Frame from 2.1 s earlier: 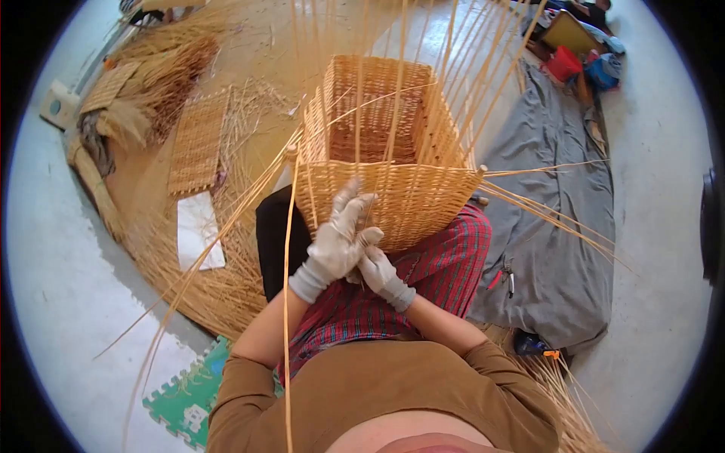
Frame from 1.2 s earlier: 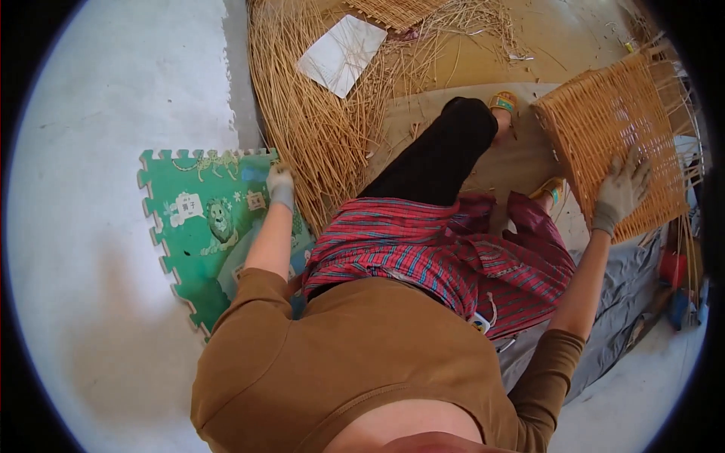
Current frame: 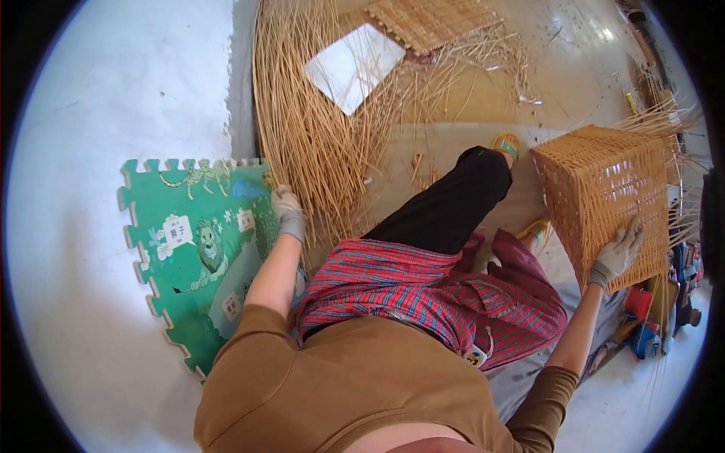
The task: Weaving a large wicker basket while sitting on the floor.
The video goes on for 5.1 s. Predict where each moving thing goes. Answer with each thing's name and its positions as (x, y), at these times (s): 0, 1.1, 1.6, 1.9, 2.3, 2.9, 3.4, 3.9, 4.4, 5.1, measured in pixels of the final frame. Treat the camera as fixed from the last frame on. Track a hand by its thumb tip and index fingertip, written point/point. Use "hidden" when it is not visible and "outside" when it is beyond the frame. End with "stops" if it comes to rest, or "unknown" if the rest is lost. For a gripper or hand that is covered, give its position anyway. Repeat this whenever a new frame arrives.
large wicker basket: (604, 204) (581, 220) (589, 247) (592, 251) (584, 242) (580, 244) (587, 246) (583, 239) (581, 239) (591, 242)
long wicker strand: hidden hidden (612, 377) (612, 365) (653, 274) (642, 403) hidden hidden hidden hidden
left hand: (270, 185)/(272, 184) (540, 276)/(540, 276) (560, 241)/(575, 245) (575, 272)/(586, 267) (594, 264)/(580, 263) (551, 224)/(559, 221) (553, 185)/(568, 172) (537, 167)/(561, 163) (544, 179)/(560, 167) (565, 225)/(593, 236)
right hand: (620, 224)/(635, 212) (531, 251)/(550, 232) (603, 343)/(607, 341) (602, 321)/(604, 320) (642, 284)/(661, 283) (614, 406)/(606, 398) (628, 211)/(635, 209) (618, 176)/(622, 167) (590, 249)/(589, 234) (591, 284)/(601, 283)

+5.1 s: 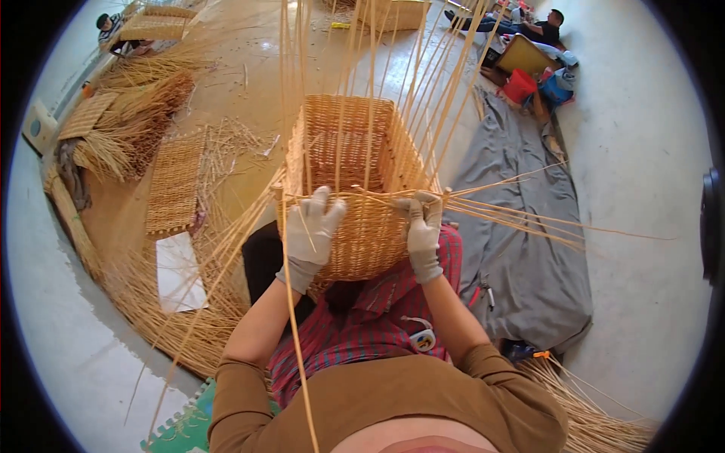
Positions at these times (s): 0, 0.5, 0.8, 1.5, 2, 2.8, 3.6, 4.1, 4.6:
left hand: (331, 212)/(350, 187) (367, 213)/(378, 179) (389, 207)/(408, 182) (272, 217)/(264, 205) (307, 201)/(294, 177) (295, 183)/(280, 174) (342, 182)/(336, 192) (359, 193)/(350, 172) (376, 207)/(390, 182)
right hand: (411, 194)/(414, 181) (405, 156)/(445, 115) (465, 202)/(472, 193) (320, 250)/(314, 235) (363, 201)/(356, 194) (331, 154)/(342, 119) (377, 199)/(377, 185) (425, 193)/(424, 181) (481, 220)/(487, 203)

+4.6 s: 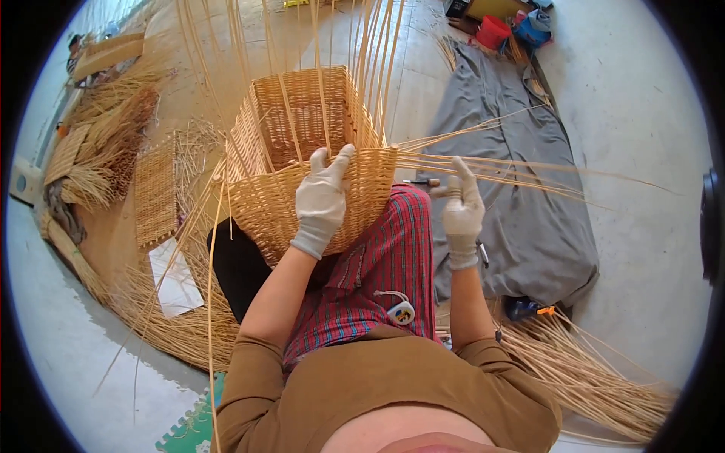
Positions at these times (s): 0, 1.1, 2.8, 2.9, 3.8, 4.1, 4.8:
left hand: (333, 182)/(343, 153) (259, 215)/(254, 199) (246, 193)/(236, 188) (246, 191)/(238, 186) (248, 175)/(228, 171) (284, 156)/(280, 152) (296, 160)/(288, 160)
right hand: (449, 179)/(454, 160) (312, 180)/(304, 176) (246, 239)/(240, 225) (233, 245)/(229, 227) (340, 191)/(340, 169) (303, 186)/(308, 164) (365, 142)/(370, 125)

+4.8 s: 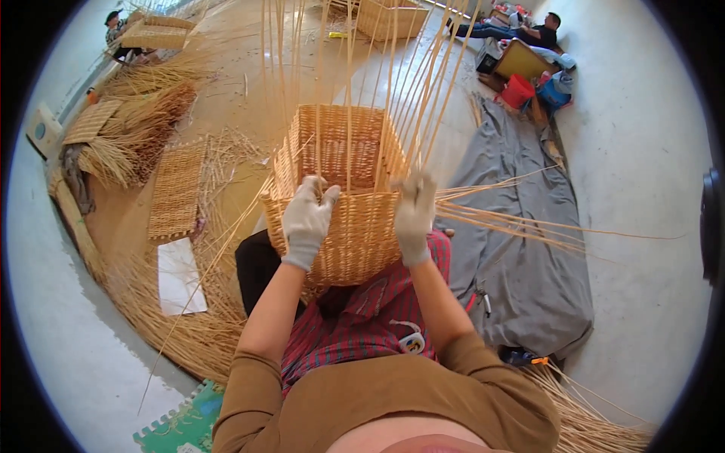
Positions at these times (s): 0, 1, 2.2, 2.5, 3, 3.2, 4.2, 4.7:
left hand: (337, 187)/(327, 186) (271, 197)/(262, 192) (307, 230)/(305, 209) (309, 226)/(312, 197) (286, 215)/(277, 199) (275, 212)/(269, 198) (300, 228)/(309, 188) (297, 224)/(317, 189)
right hand: (403, 182)/(410, 168) (284, 141)/(310, 139) (394, 195)/(377, 189) (392, 194)/(377, 193) (395, 196)/(379, 195) (390, 194)/(375, 194) (329, 177)/(330, 144) (380, 179)/(384, 161)

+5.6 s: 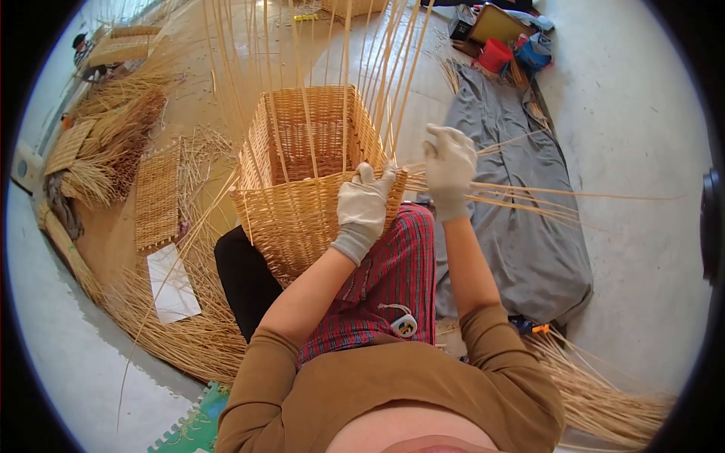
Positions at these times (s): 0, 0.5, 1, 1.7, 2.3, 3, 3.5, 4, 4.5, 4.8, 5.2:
large wicker basket: (317, 181) (316, 174) (311, 170) (318, 174) (312, 174) (315, 172) (303, 172) (318, 174) (316, 174) (318, 180) (312, 181)
left hand: (371, 189)/(385, 160) (249, 196)/(236, 187) (226, 191)/(238, 180) (258, 181)/(258, 186) (310, 205)/(308, 172) (250, 196)/(232, 186) (263, 197)/(250, 184) (285, 183)/(255, 187) (257, 193)/(242, 182) (247, 205)/(237, 190) (229, 198)/(215, 195)
right hand: (430, 142)/(430, 133) (261, 262)/(247, 255) (232, 242)/(230, 233) (268, 139)/(282, 92) (385, 168)/(393, 152) (262, 250)/(248, 238) (264, 244)/(243, 235) (289, 152)/(288, 130) (336, 187)/(339, 164) (271, 237)/(262, 211) (470, 249)/(473, 244)

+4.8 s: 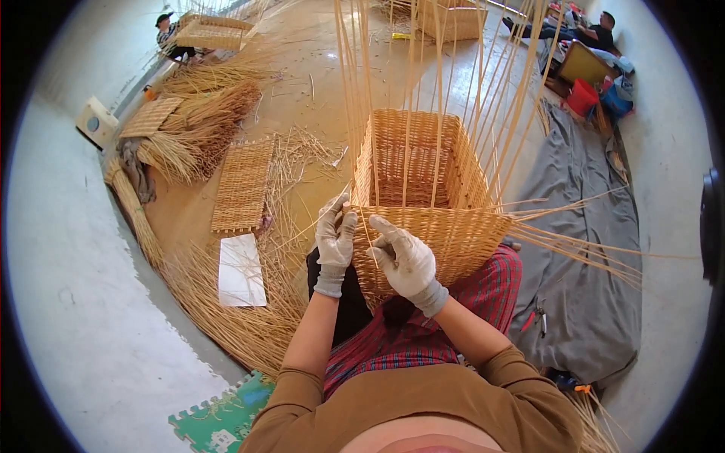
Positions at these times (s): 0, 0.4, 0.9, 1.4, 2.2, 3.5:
large wicker basket: (427, 204) (413, 201) (394, 199) (451, 200) (445, 220) (445, 214)
red-handled pruning shears: (536, 318) (536, 318) (526, 316) (524, 313) (564, 196) (560, 284)
left hand: (354, 213)/(346, 196) (334, 202)/(318, 195) (309, 207)/(297, 202) (382, 198)/(367, 184) (437, 250)/(443, 228) (450, 328)/(474, 320)
right hand: (378, 250)/(377, 223) (544, 295)/(547, 290) (510, 323)/(539, 315) (518, 321)/(524, 322) (563, 212)/(599, 178) (550, 280)/(566, 273)

